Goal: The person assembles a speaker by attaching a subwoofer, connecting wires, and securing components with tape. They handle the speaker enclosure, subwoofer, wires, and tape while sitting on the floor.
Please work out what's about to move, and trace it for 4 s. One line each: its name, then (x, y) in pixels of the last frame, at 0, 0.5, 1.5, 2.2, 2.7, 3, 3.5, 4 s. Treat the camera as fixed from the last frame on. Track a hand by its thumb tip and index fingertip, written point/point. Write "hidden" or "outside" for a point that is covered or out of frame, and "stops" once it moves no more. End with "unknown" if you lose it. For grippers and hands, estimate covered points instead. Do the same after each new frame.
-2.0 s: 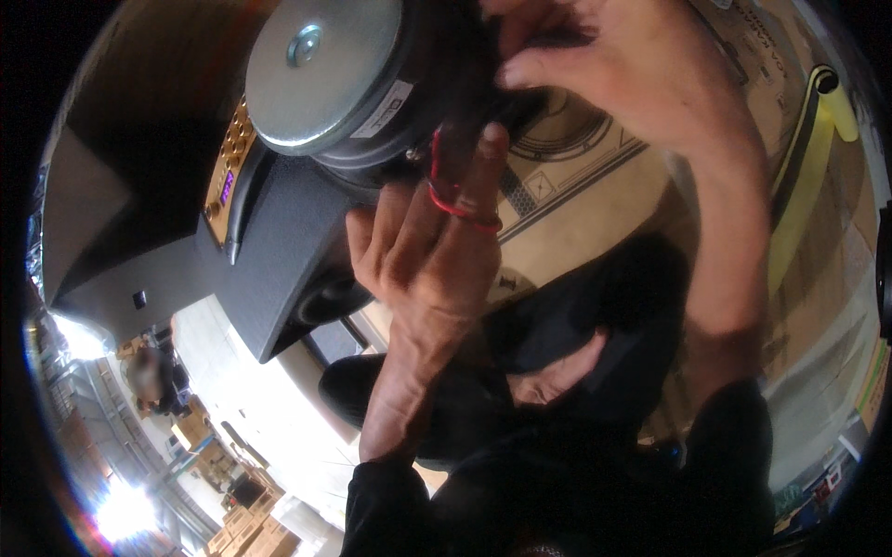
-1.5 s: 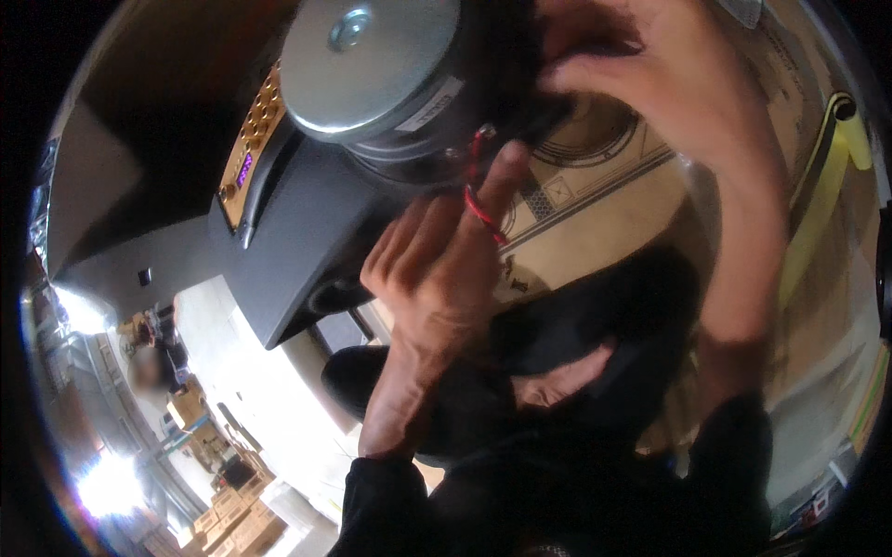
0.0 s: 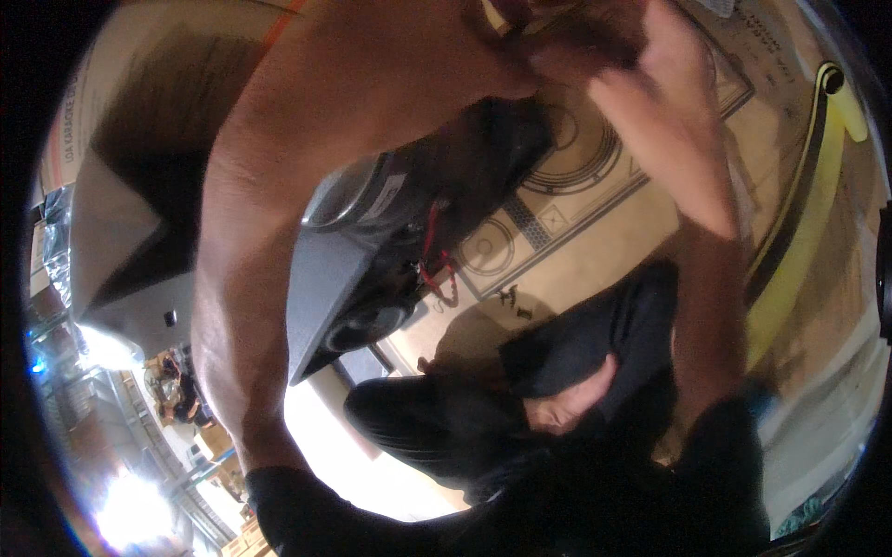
subwoofer driver with silver magnet: (376, 184) (373, 173) (374, 157) (373, 165) (377, 162) (380, 169) (382, 173) (387, 179)
short black foam tape strip: (537, 25) (531, 32) (455, 52) (445, 62) (433, 48) (418, 52) (412, 57) (410, 67)
left hand: (545, 96)/(516, 25) (502, 54)/(483, 27) (435, 17)/(418, 20) (414, 20)/(404, 30) (386, 22)/(384, 27) (375, 34)/(363, 43) (366, 47)/(360, 53) (365, 63)/(360, 68)
right hand: (561, 15)/outside (493, 156)/(527, 122) (487, 109)/(507, 119) (481, 99)/(512, 99) (475, 76)/(515, 65) (470, 67)/(504, 57) (472, 69)/(493, 47) (455, 70)/(479, 42)

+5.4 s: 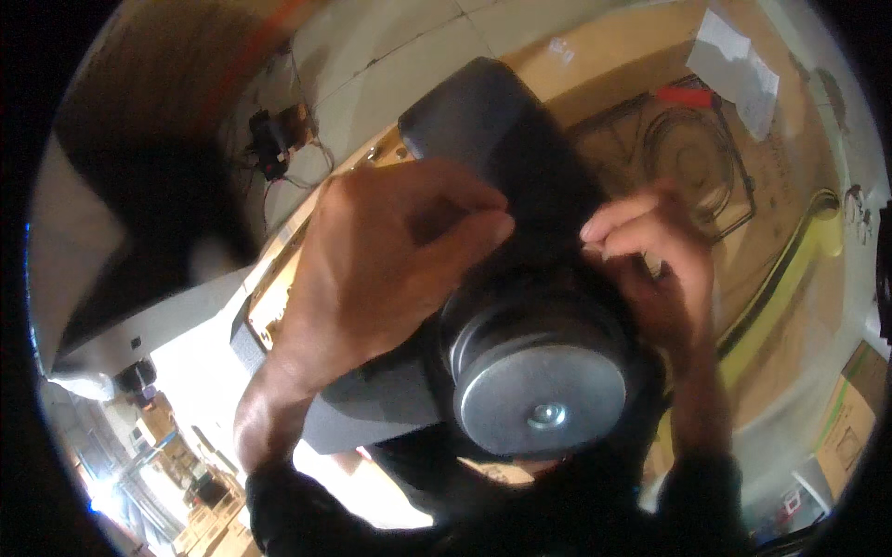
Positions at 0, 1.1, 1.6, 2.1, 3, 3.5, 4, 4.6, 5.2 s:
subwoofer driver with silver magnet: (537, 359) (545, 372) (550, 375) (553, 379) (549, 370) (549, 374) (550, 351) (539, 339) (521, 299)
short black foam tape strip: (544, 234) (512, 253) (508, 255) (508, 256) (505, 249) (531, 262) hidden hidden hidden
left hand: (492, 228)/(477, 209) (482, 262)/(460, 228) (484, 264)/(462, 226) (484, 264)/(469, 229) (455, 248)/(442, 232) (471, 275)/(501, 262) (449, 259)/(469, 253) (516, 343)/(635, 263) (580, 282)/(478, 139)
right hand: (590, 248)/(603, 250) (583, 300)/(592, 301) (577, 294)/(582, 288) (568, 282)/(577, 280) (581, 282)/(576, 277) (591, 279)/(572, 265) (655, 318)/(644, 290) (602, 322)/(606, 279) (682, 269)/(679, 233)

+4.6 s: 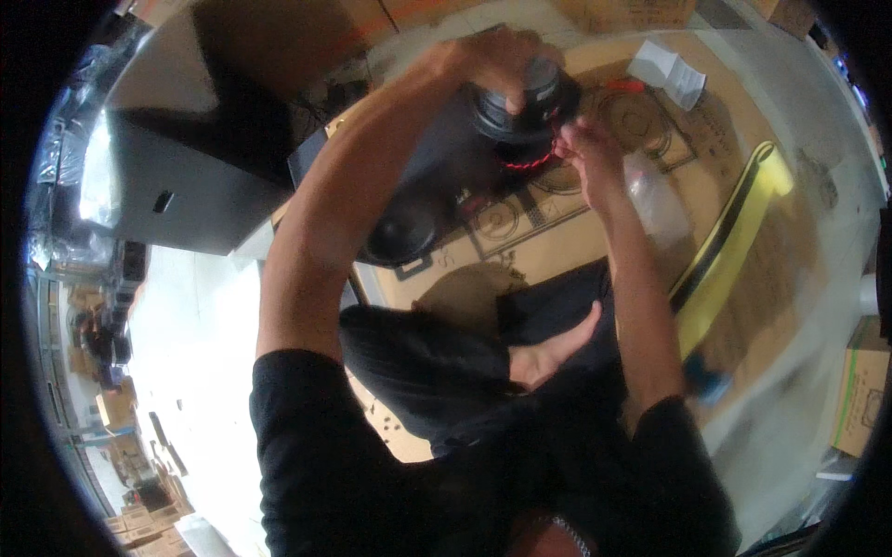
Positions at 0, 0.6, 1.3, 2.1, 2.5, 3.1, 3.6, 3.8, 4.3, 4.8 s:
subwoofer driver with silver magnet: (524, 100) (513, 103) (509, 77) stops
yellow tape backing sheet: (730, 244) (730, 244) (730, 244) (705, 298) (735, 302) (776, 289) (777, 286) (781, 296) (784, 303) (785, 304)
long black foam tape strip: hidden hidden hidden hidden (701, 352) (749, 375) (746, 374) stops
left hand: (512, 107)/(560, 57) (541, 81)/(495, 30) (655, 333)/(657, 319) (647, 348)/(663, 350) (689, 360)/(708, 352) (748, 368)/(763, 365) (744, 360)/(759, 360) (743, 361)/(758, 361) (745, 364)/(760, 359) (742, 368)/(751, 362)
right hand: (566, 125)/(566, 119) (604, 95)/(601, 90) (678, 333)/(698, 337) (699, 341)/(689, 328) (718, 354)/(717, 343) (780, 352)/(784, 324) (773, 357)/(787, 319) (769, 358)/(787, 320) (771, 359)/(784, 324) (770, 365)/(778, 331)

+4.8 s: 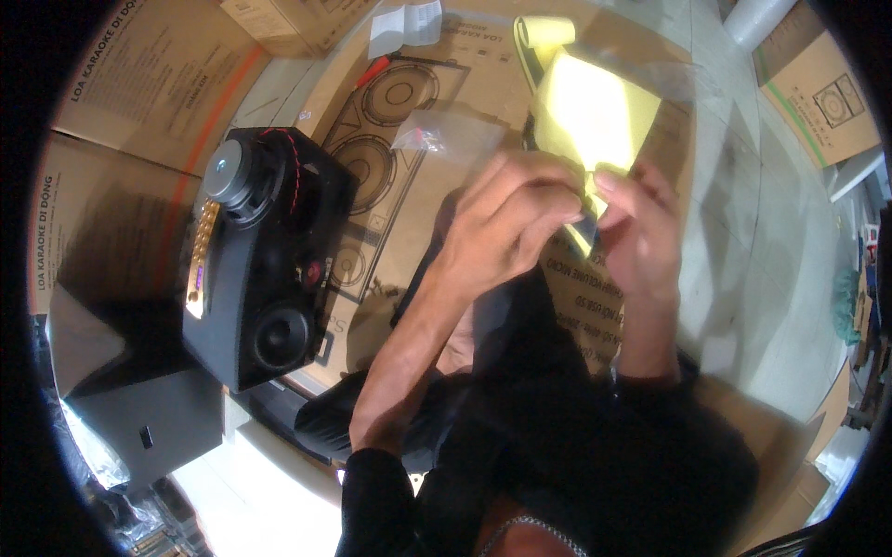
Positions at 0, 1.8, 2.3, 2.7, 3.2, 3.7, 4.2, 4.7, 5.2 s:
yellow tape backing sheet: (588, 109) (647, 64) (286, 197) stops
long black foam tape strip: (585, 220) (403, 158) (261, 228) (255, 226) (258, 222) (261, 220) (269, 219) (274, 216) (280, 209)
left hand: (578, 213)/(571, 201) (349, 133)/(278, 104) (238, 228)/(238, 233) (236, 222)/(235, 222) (237, 219)/(232, 218) (244, 227)/(244, 219) (253, 234)/(255, 222) (254, 235)/(258, 220) (267, 244)/(265, 222)
right hand: (610, 179)/(597, 139) outside (273, 225)/(299, 235) (263, 224)/(287, 237) (268, 219)/(291, 231) (270, 219)/(293, 222) (280, 208)/(305, 208) (283, 209)/(309, 197) (286, 199)/(300, 184)

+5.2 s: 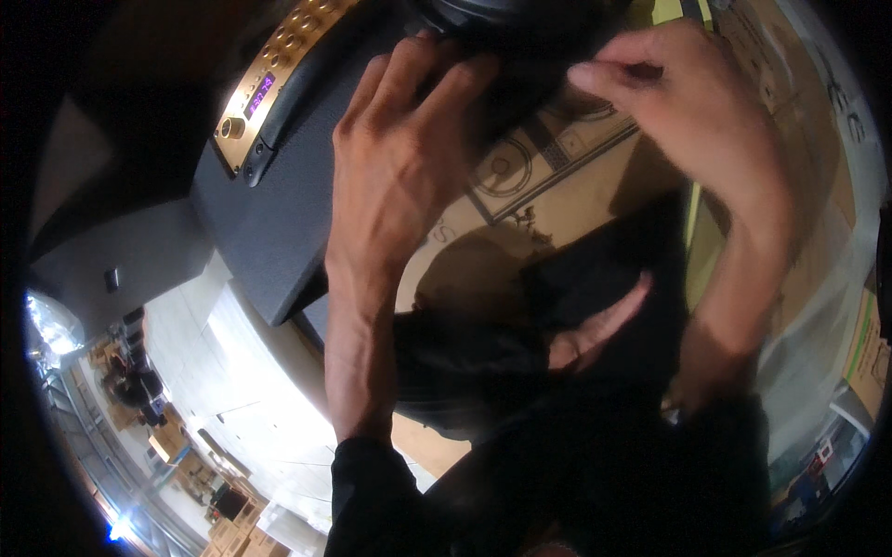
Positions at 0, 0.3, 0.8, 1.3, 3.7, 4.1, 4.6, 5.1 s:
yellow tape backing sheet: (700, 230) (700, 230) (700, 230) (700, 230) (850, 316) (767, 227) (676, 191) (676, 191)
long black foam tape strip: (537, 70) (553, 67) (567, 55) (580, 40) hidden (829, 357) (740, 289) (650, 210)
left hand: (453, 104)/(487, 69) (476, 89)/(516, 71) (515, 109)/(551, 75) (535, 101)/(559, 66) (871, 246)/(864, 240) (734, 168)/(721, 167) (473, 142)/(445, 169) (488, 140)/(454, 149)
right hand: (578, 72)/(598, 62) (593, 63)/(617, 65) (600, 60)/(613, 53) (618, 58)/(601, 49) unknown

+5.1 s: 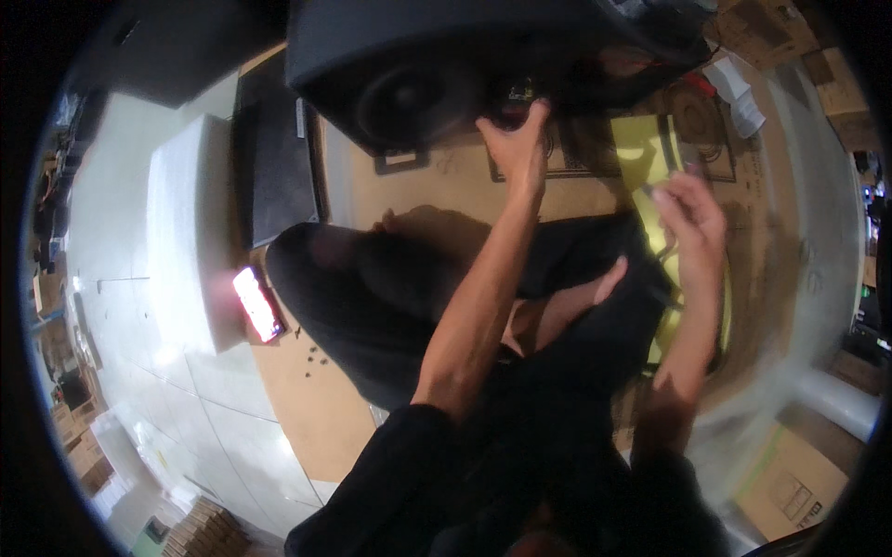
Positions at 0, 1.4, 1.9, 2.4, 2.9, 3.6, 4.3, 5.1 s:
long black foam tape strip: (658, 198) (573, 151) (570, 153) (573, 148) (600, 168) (534, 116) (534, 132) (548, 126)
small tweeter with red center: (516, 104) (549, 124) (547, 126) (549, 134) (543, 116) (503, 131) (512, 133) (519, 144)
left hand: (545, 102)/(503, 104) (513, 119)/(555, 121) (526, 134)/(542, 133) (530, 135)/(534, 118) (542, 131)/(534, 127) (492, 140)/(480, 134) (514, 145)/(513, 134) (498, 138)/(497, 131)
right hand: (657, 192)/(662, 176) (580, 156)/(582, 146) (577, 162)/(579, 151) (582, 158)/(586, 144) (608, 178)/(610, 165) (548, 128)/(546, 106) (545, 138)/(543, 122) (534, 122)/(533, 114)

